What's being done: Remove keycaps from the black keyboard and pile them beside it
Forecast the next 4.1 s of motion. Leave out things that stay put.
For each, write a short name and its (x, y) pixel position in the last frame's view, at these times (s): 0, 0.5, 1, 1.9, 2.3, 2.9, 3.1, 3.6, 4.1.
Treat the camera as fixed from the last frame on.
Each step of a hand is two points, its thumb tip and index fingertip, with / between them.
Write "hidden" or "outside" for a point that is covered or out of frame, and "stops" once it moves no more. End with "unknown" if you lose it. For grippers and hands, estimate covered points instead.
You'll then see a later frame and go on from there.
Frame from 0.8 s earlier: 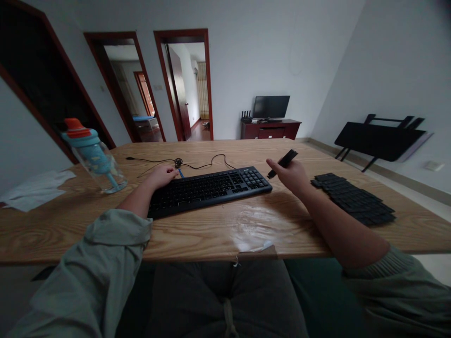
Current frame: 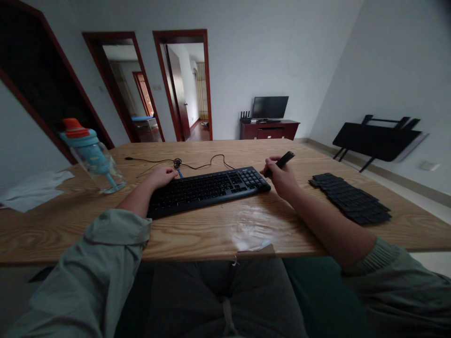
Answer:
black-handled keycap puller: (279, 164) (274, 164) (265, 162) (259, 163) (271, 159) (277, 166) (279, 166) (279, 169) (272, 162)
right hand: (266, 159)/(269, 161) (261, 157)/(262, 165) (255, 157)/(258, 169) (247, 165)/(254, 174) (262, 156)/(261, 167) (265, 166)/(269, 170) (269, 169)/(271, 171) (268, 172)/(269, 171) (261, 163)/(266, 170)

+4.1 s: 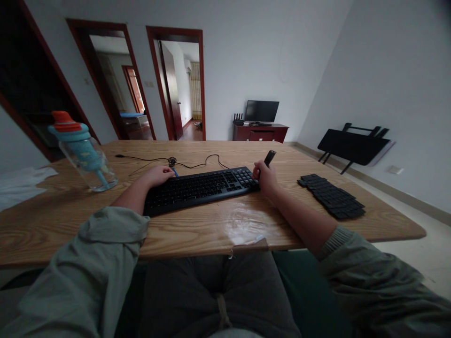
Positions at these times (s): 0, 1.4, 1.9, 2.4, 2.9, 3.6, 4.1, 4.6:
black-handled keycap puller: (266, 163) (257, 162) (270, 157) (341, 162) (339, 167) (302, 182) (305, 181) (310, 181)
black keycap: hidden hidden (260, 181) (303, 184) (305, 193) (295, 189) (299, 192) (305, 189)
right hand: (255, 164)/(260, 170) (246, 162)/(252, 172) (257, 156)/(263, 165) (321, 157)/(326, 168) (319, 157)/(323, 170) (298, 191)/(299, 190) (300, 191)/(302, 191) (305, 187)/(309, 185)

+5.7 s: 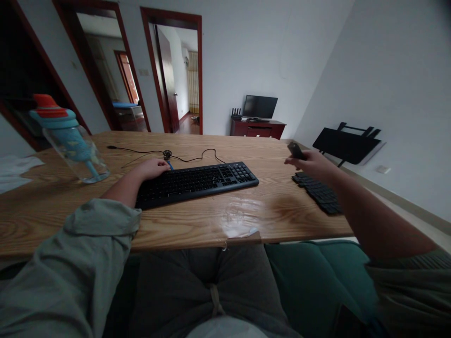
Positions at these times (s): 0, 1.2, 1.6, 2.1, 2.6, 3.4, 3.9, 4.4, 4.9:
black-handled keycap puller: hidden (273, 162) (271, 163) (269, 160) (264, 158) (264, 158) (259, 153) (248, 149) (283, 147)

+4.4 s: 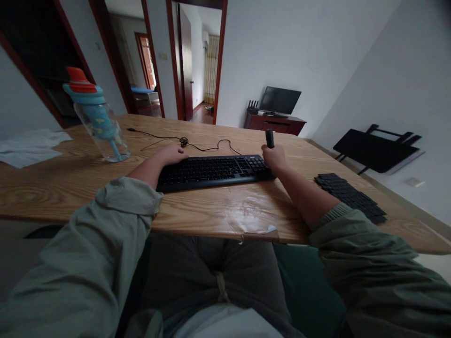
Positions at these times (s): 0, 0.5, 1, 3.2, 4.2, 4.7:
black-handled keycap puller: (270, 144) (312, 144) (350, 158) (317, 175) (263, 140) (310, 137)
long black keycap: hidden (289, 168) (317, 182) (313, 183) (246, 148) hidden
left hand: (190, 158)/(184, 163) (188, 158)/(184, 163) (188, 157)/(183, 162) (188, 156)/(184, 161) (244, 154)/(239, 152) (241, 171)/(240, 168)
right hand: (263, 149)/(265, 154) (297, 142)/(301, 148) (331, 154)/(331, 161) (316, 187)/(319, 185) (244, 151)/(242, 147) (294, 144)/(290, 140)

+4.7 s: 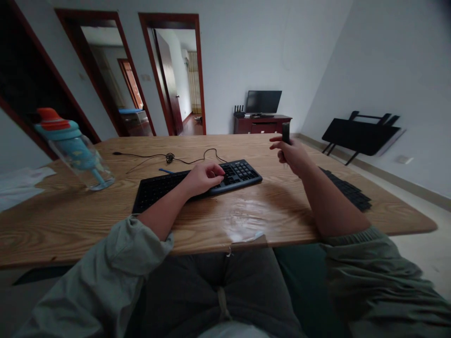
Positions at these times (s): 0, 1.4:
black-handled keycap puller: (285, 137) (263, 166)
left hand: (224, 180)/(223, 177) (222, 194)/(222, 186)
right hand: (273, 146)/(269, 142) (284, 187)/(284, 185)

